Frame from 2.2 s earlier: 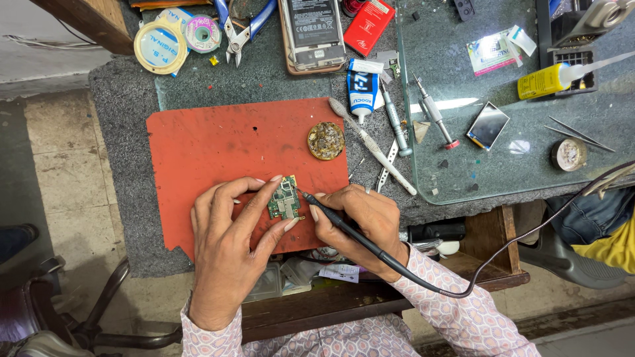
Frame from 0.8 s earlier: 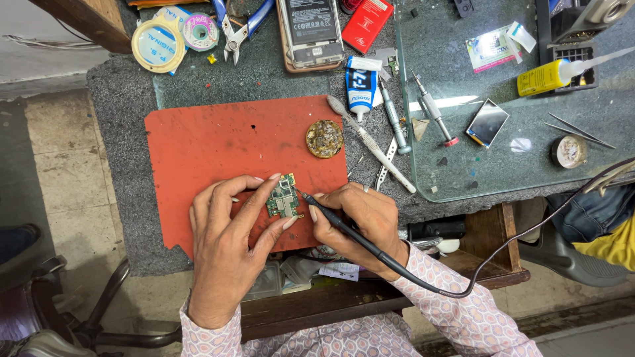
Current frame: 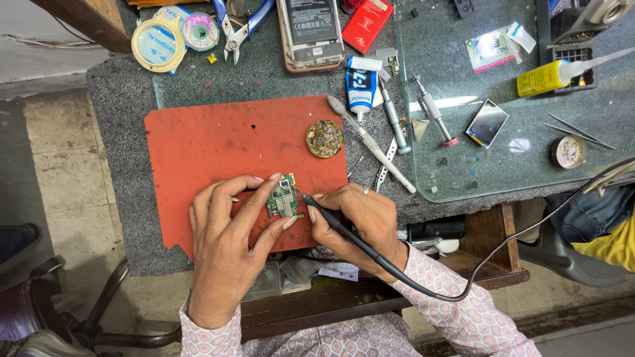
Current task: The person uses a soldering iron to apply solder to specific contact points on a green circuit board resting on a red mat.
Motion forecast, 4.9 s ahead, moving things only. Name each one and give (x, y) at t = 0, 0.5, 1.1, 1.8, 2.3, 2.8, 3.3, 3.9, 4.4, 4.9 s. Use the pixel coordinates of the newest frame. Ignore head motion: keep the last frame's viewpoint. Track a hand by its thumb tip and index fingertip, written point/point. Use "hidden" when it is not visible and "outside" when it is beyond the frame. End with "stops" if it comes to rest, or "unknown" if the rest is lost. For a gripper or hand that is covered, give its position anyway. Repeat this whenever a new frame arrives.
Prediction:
black soldering iron: (370, 251) (369, 251) (369, 255) (377, 247) (376, 236) (365, 243) (354, 258) (348, 263) (352, 275) (432, 235)
small green circuit board: (283, 197) (282, 198) (282, 198) (282, 199) (264, 207) stops
left hand: (292, 224)/(275, 178) (292, 224)/(275, 179) (290, 223)/(275, 179) (290, 225)/(272, 179) outside outside (237, 331)/(257, 306) (263, 261)/(262, 246) (267, 258)/(265, 243) (267, 257)/(265, 242)
right hand: (313, 210)/(325, 206) (313, 210)/(325, 206) (316, 213)/(326, 210) (322, 206)/(330, 198) (333, 193)/(333, 182) (312, 202)/(316, 196) (320, 213)/(317, 200) (326, 227)/(313, 221) (335, 242)/(321, 224) (382, 199)/(378, 192)

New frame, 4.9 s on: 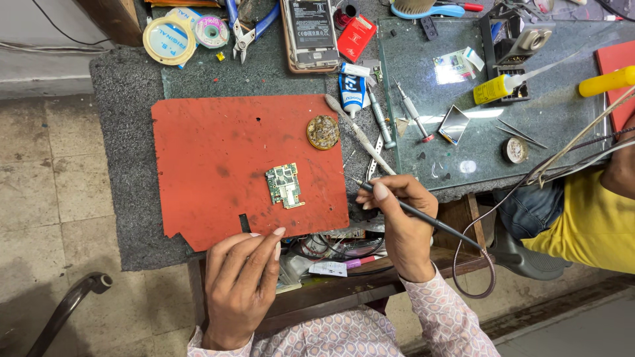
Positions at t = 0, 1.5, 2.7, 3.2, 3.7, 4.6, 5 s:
black soldering iron: (422, 215) (393, 169) (393, 170) (394, 171) (394, 173) (386, 192) (381, 207)
left hand: (278, 246)/(278, 230) (278, 201)/(272, 181) (278, 201)/(274, 180) (279, 204)/(274, 181) (280, 206)/(275, 183) (301, 209)/(270, 170) (300, 209)/(270, 169)
right hand: (378, 188)/(373, 183) (334, 145)/(339, 138) (334, 146)/(339, 139) (333, 147)/(338, 139) (333, 148)/(338, 141) (328, 178)/(328, 175) (318, 182)/(325, 183)

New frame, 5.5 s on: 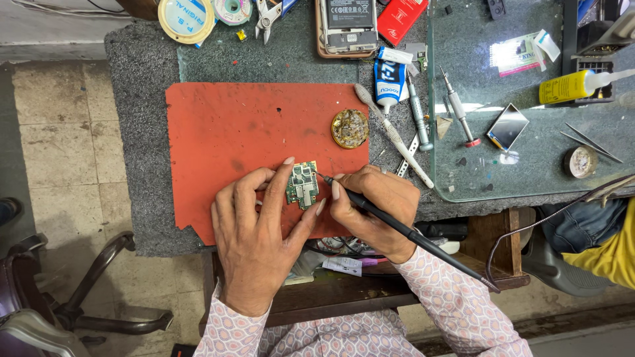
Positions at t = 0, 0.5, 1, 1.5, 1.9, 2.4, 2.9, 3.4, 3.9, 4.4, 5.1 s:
black soldering iron: (402, 228) (398, 233) (398, 233) (405, 228) (407, 229) (405, 228) (406, 228) (409, 227) (408, 226) (412, 219) (411, 219)

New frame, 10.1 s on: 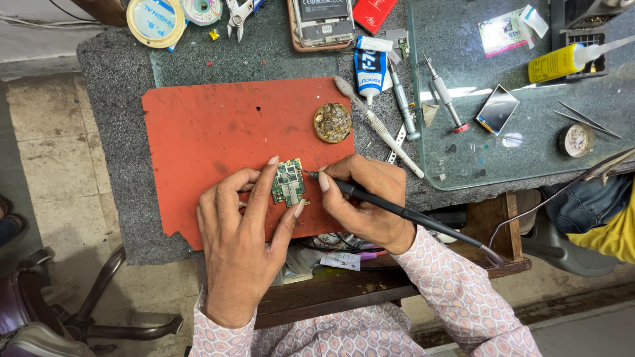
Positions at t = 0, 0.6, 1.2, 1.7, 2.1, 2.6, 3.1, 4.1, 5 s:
black soldering iron: (398, 210) (398, 211) (398, 211) (408, 208) (396, 223) (403, 204) (407, 205) (402, 220) (398, 221)
left hand: (301, 211)/(275, 163) (301, 211)/(275, 163) (301, 211)/(275, 162) (300, 210)/(274, 163) (303, 209)/(257, 176) (302, 220)/(261, 165) (291, 217)/(268, 165) (291, 199)/(274, 165) (289, 198)/(271, 167)
right hand: (323, 177)/(329, 177) (324, 179)/(330, 179) (324, 180)/(330, 180) (333, 176)/(336, 179) (333, 182)/(331, 169) (332, 175)/(334, 153) (335, 175)/(336, 157) (329, 186)/(336, 181) (320, 184)/(332, 181)

